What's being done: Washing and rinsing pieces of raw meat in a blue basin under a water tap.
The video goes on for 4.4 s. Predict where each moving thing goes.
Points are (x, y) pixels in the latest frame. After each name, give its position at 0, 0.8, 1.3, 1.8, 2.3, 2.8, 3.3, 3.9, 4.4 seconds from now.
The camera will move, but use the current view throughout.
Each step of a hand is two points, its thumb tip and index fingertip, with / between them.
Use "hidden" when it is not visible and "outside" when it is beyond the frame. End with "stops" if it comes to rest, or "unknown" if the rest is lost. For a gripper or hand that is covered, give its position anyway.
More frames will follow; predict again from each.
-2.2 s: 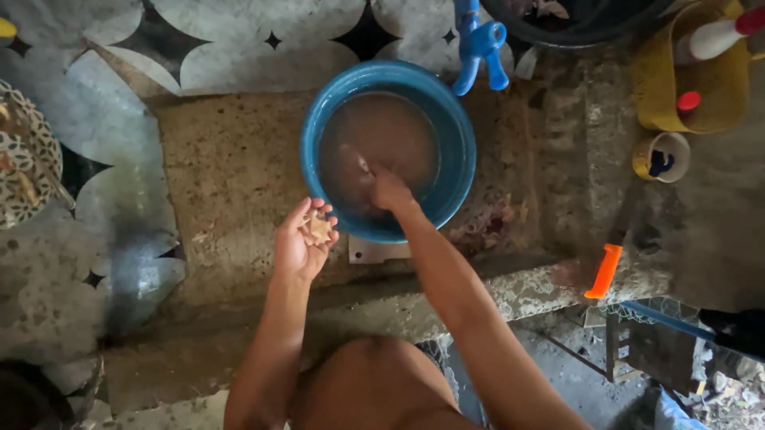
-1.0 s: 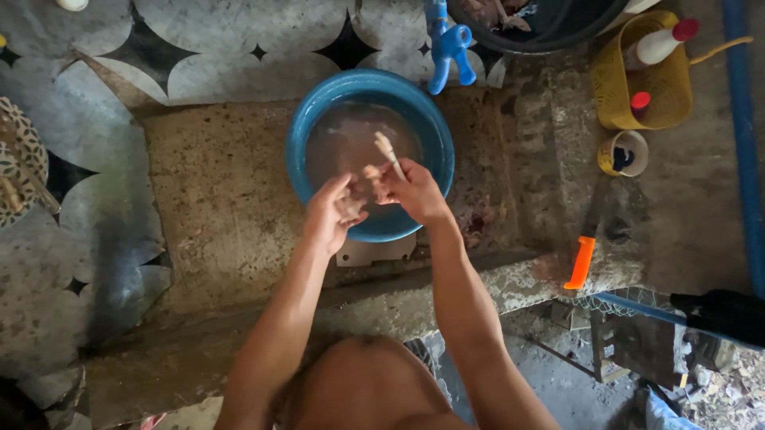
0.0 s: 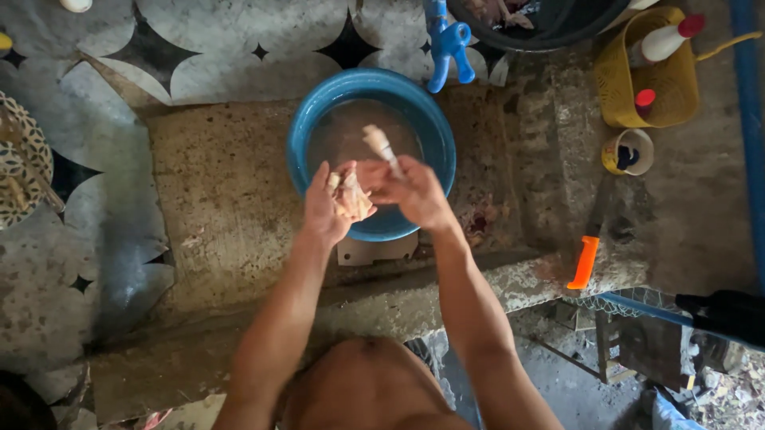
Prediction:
handful of raw chicken pieces: (350, 195) (387, 190) hidden hidden hidden hidden hidden hidden hidden
raw chicken foot with meat pieces: (382, 149) (395, 164) outside (529, 8) stops
handful of small raw meat scraps: hidden hidden hidden hidden hidden (369, 192) (369, 176) stops
left hand: (325, 162)/(353, 163) (390, 157)/(395, 158) (387, 184)/(374, 156) (294, 229)/(291, 213) (304, 232)/(304, 219) (357, 165)/(360, 170) (361, 148)/(370, 154) (353, 156)/(362, 152) (358, 147)/(367, 148)
right hand: (384, 177)/(381, 170) (402, 170)/(400, 156) (587, 18)/(551, 1) (335, 197)/(336, 176) (329, 205)/(334, 208) (372, 184)/(365, 184) (378, 179)/(366, 162) (399, 161)/(394, 148) (365, 180)/(367, 153)

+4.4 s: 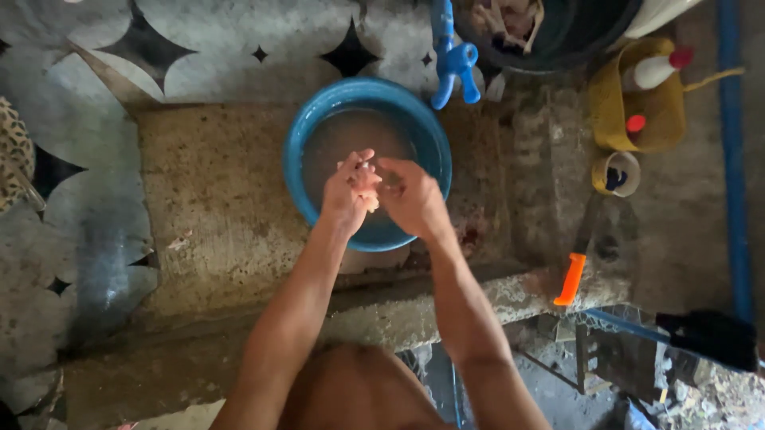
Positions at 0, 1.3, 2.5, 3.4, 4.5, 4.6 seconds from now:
handful of small raw meat scraps: (365, 185) (305, 205) (306, 228) (262, 247) (253, 248) (255, 248)
left hand: (357, 155)/(366, 156) (287, 168)/(312, 173) (278, 198)/(315, 193) (243, 221)/(264, 219) (231, 225)/(253, 222) (235, 225)/(256, 221)
right hand: (365, 189)/(367, 163) (360, 183)/(364, 167) (378, 193)/(379, 180) (334, 197)/(331, 185) (331, 173)/(328, 162) (336, 169)/(334, 161)

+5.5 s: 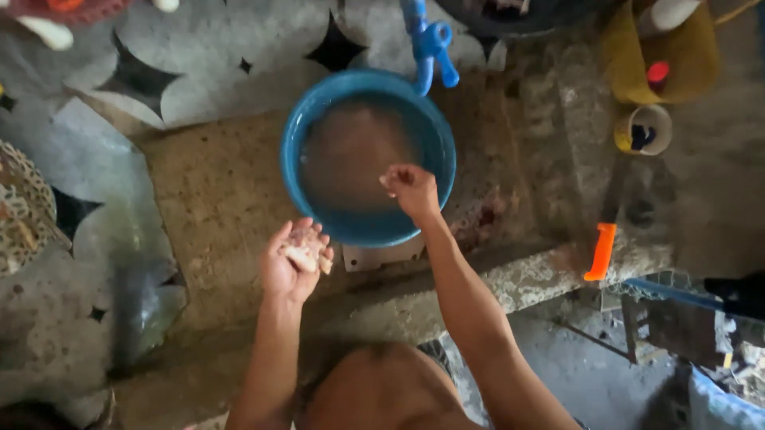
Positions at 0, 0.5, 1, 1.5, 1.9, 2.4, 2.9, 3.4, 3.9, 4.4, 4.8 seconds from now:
handful of small raw meat scraps: (306, 248) (368, 217) hidden hidden hidden hidden hidden hidden hidden hidden hidden
left hand: (288, 228)/(309, 224) (358, 195)/(373, 191) (455, 57)/(477, 40) (251, 281)/(247, 274) (271, 255)/(267, 249) (309, 204)/(291, 202) (308, 205)/(297, 200) (307, 206)/(294, 202) (312, 207)/(304, 205) stops
right hand: (390, 178)/(390, 174) (403, 218)/(400, 195) (482, 200)/(480, 194) (329, 180)/(333, 149) (341, 211)/(337, 192) (349, 194)/(353, 189) (362, 165)/(364, 157) (402, 144)/(388, 141) (340, 195)/(339, 188) (371, 191)/(372, 193) (354, 190)/(358, 190)

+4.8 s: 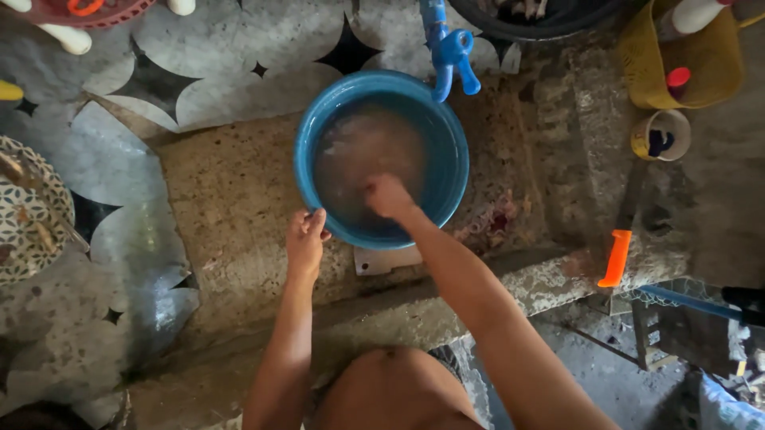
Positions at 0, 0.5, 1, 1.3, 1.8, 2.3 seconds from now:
right hand: (364, 193)/(368, 193) (399, 186)/(398, 175) (506, 54)/(513, 37) (354, 173)/(355, 161) (350, 189)/(357, 187) (381, 189)/(367, 174)

